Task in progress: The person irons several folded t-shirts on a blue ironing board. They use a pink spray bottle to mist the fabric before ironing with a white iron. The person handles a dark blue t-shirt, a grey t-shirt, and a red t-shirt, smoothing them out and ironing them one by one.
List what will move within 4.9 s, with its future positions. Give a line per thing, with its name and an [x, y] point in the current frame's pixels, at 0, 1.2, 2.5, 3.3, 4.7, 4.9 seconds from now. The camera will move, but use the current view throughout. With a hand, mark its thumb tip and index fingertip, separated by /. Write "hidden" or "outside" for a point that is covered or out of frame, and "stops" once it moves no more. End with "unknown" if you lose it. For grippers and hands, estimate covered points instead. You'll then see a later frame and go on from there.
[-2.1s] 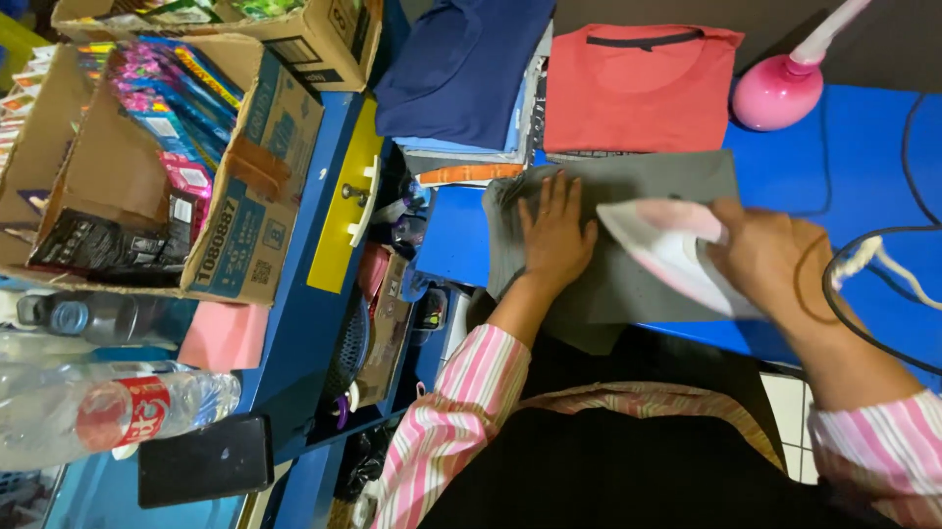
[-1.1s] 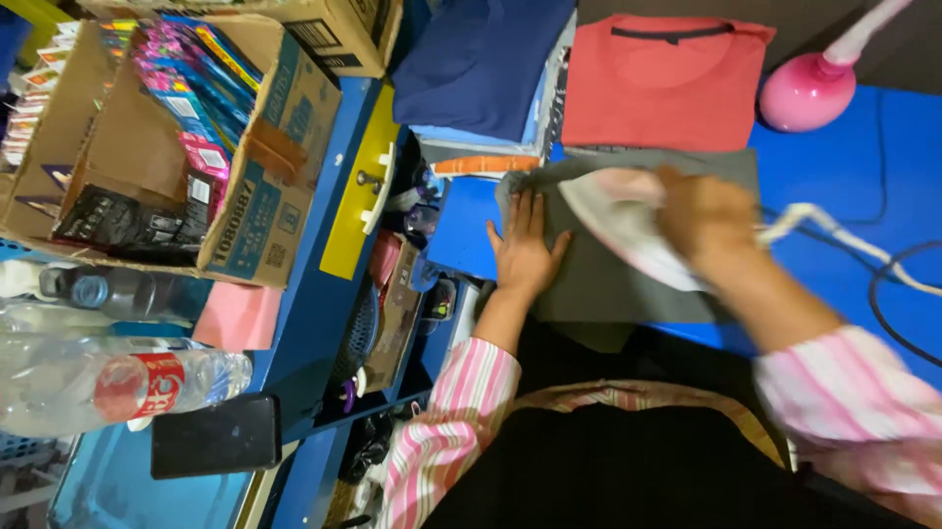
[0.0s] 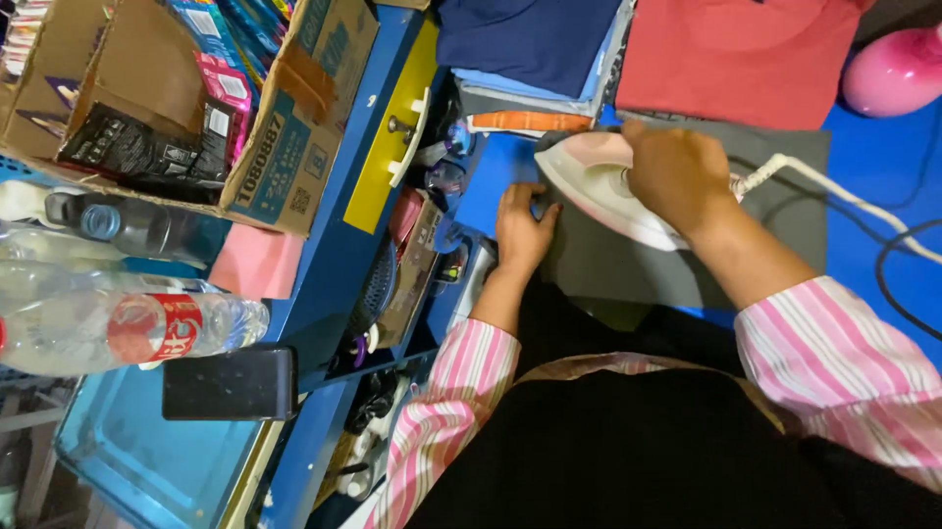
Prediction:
white and pink iron: [626, 188] [772, 222] [754, 197] [804, 198] [850, 258] [741, 205]
left hand: [558, 211]/[544, 194] [627, 208]/[620, 168] [665, 215]/[653, 171] [730, 231]/[718, 172] [638, 205]/[610, 162] [621, 199]/[595, 157]
right hand: [640, 167]/[641, 147] [809, 216]/[840, 195] [801, 173]/[807, 160] [859, 180]/[868, 167] [879, 235]/[927, 227] [794, 190]/[809, 169]

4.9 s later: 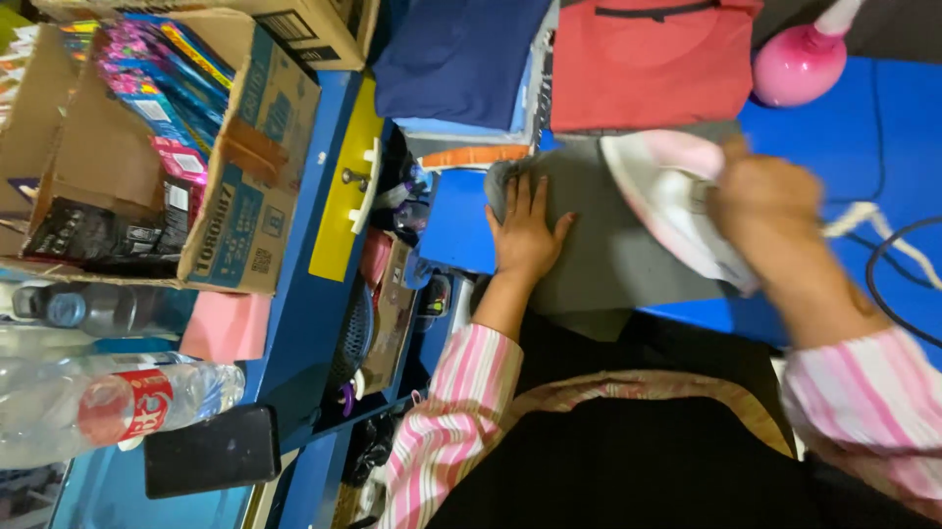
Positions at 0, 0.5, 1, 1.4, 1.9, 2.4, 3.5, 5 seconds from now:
white and pink iron: [680, 203] [651, 214] [590, 203] [596, 227] [580, 268] [653, 285] [721, 240] [651, 228]
left hand: [571, 213]/[542, 178] [569, 217]/[540, 178] [529, 227]/[509, 195] [515, 228]/[504, 198] [515, 220]/[527, 198] [508, 217]/[521, 185] [609, 207]/[585, 169] [569, 227]/[532, 188]
right hand: [722, 182]/[732, 161] [679, 189]/[678, 172] [603, 165]/[612, 172] [618, 202]/[610, 190] [587, 248]/[568, 244] [683, 280]/[666, 258] [757, 229]/[775, 209] [690, 214]/[680, 190]

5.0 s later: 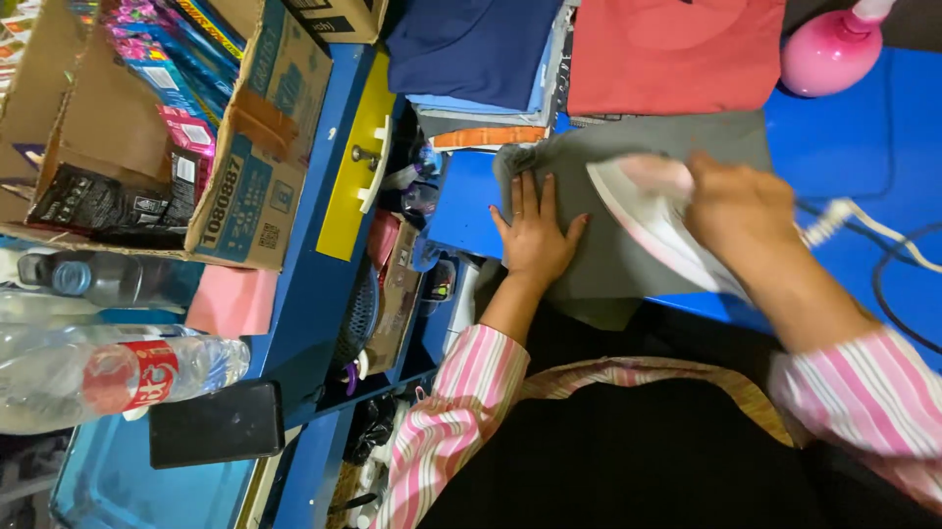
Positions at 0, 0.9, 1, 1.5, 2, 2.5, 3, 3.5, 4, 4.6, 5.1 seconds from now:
white and pink iron: [670, 220] [800, 228] [810, 229] [771, 196] [696, 218] [658, 219] [599, 204] [601, 257] [682, 201] [793, 250] [758, 186]
left hand: [584, 216]/[547, 175] [647, 223]/[624, 172] [655, 216]/[625, 169] [651, 193]/[618, 147] [570, 199]/[545, 163] [565, 195]/[544, 162] [500, 188]/[468, 155] [485, 192]/[469, 160] [616, 219]/[599, 175] [624, 210]/[601, 170] [680, 226]/[663, 171]
right hand: [712, 207]/[702, 182] [839, 208]/[873, 196] [848, 212]/[879, 196] [820, 170]/[834, 155] [748, 207]/[748, 194] [699, 201]/[701, 178] [623, 175]/[625, 173] [627, 245]/[619, 231] [737, 183]/[741, 174] [836, 240]/[864, 219] [819, 174]/[822, 156]

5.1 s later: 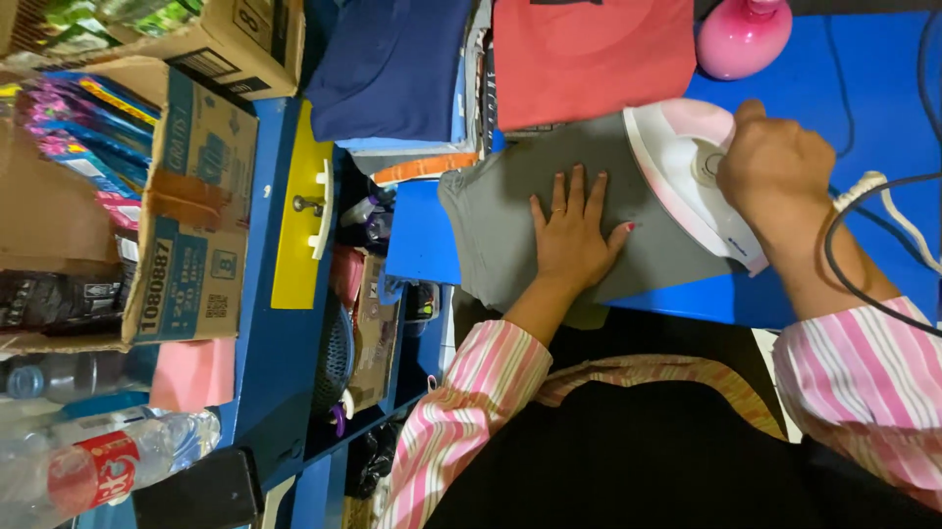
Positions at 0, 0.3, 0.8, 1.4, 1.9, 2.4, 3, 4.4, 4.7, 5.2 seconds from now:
white and pink iron: [695, 176] [763, 200] [793, 183] stops
grey t-shirt with red print: [581, 216] [581, 216] [581, 216] [601, 232] [617, 223] [562, 236] [571, 231] [593, 220] [592, 215] [587, 209]
left hand: [627, 226]/[601, 174] [625, 224]/[598, 175] [597, 212]/[570, 178] [610, 237]/[592, 198] [618, 185]/[606, 154] [513, 183]/[497, 158] [549, 190]/[534, 153] [586, 188]/[555, 150] [590, 192]/[558, 150] [617, 268]/[586, 193]
right hand: [750, 157]/[751, 137] [810, 181]/[838, 158] [698, 188]/[693, 172] [686, 208]/[683, 183] [658, 213]/[652, 166] [571, 219]/[564, 194] [564, 195]/[556, 164] [583, 160]/[589, 113] [616, 157]/[612, 112] [624, 220]/[615, 176]

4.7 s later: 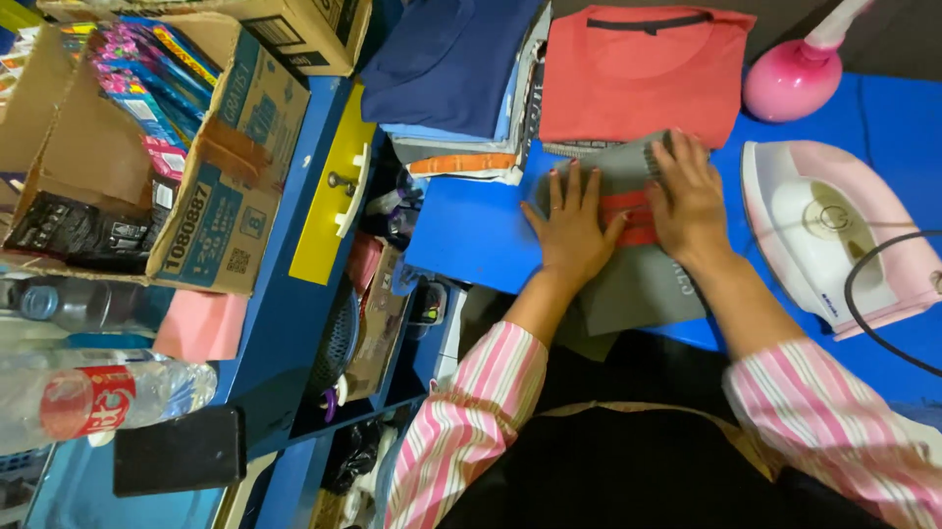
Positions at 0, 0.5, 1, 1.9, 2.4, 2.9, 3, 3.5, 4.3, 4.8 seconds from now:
white and pink iron: [832, 232] [832, 232] [805, 228] [659, 223] [602, 184] [716, 238] [705, 207] [727, 215] [675, 335] [673, 211]
left hand: [622, 217]/[596, 172] [639, 295]/[619, 217] [592, 230]/[563, 187] [580, 226]/[555, 188] [572, 228]/[559, 222] [604, 213]/[607, 174] [625, 212]/[610, 170] [597, 203]/[603, 172] [579, 208]/[586, 179] [620, 243]/[593, 199]
right hand: [653, 187]/[656, 143] [652, 250]/[649, 205] [827, 211]/[862, 170] [679, 163]/[672, 146] [604, 131]/[595, 128] [743, 211]/[746, 178] [742, 178]/[730, 152] [760, 196]/[763, 161] [696, 342]/[669, 321] [703, 186]/[691, 159]

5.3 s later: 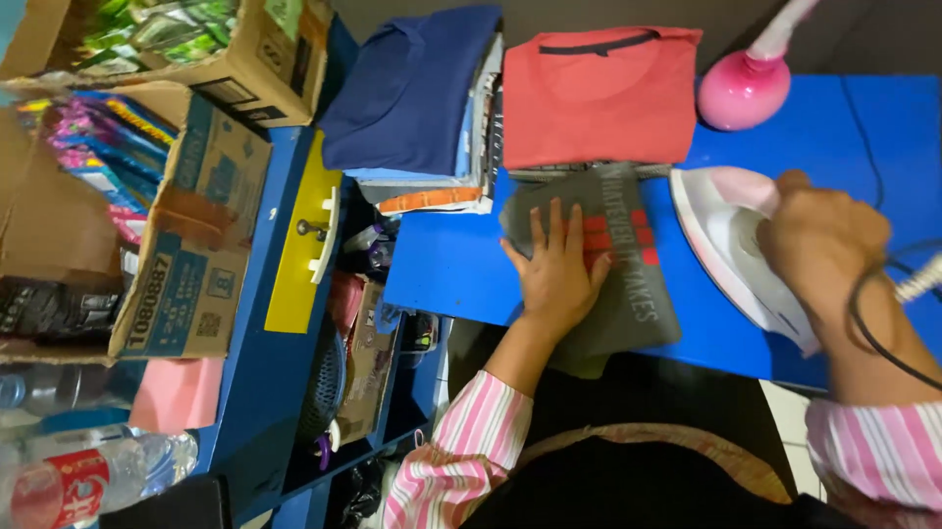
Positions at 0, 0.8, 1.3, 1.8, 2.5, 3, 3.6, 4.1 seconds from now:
white and pink iron: [743, 247] [753, 248] [753, 248] [753, 248] [640, 251] [539, 237] [610, 249] [624, 242]
grey t-shirt with red print: [593, 264] [580, 258] [577, 253] [579, 264] [565, 256] stops
left hand: [606, 257]/[575, 207] [540, 272]/[536, 256] [480, 233]/[486, 232] [571, 282]/[536, 231] [502, 273]/[492, 264] [494, 272]/[491, 282] [545, 261]/[519, 221] [542, 256]/[518, 219]
right hand: [789, 227]/[786, 206] [602, 278]/[619, 255] [617, 337]/[603, 312] [598, 239]/[596, 207] [651, 244]/[669, 200] [517, 207]/[519, 194] [606, 227]/[622, 211] [627, 214]/[623, 185]

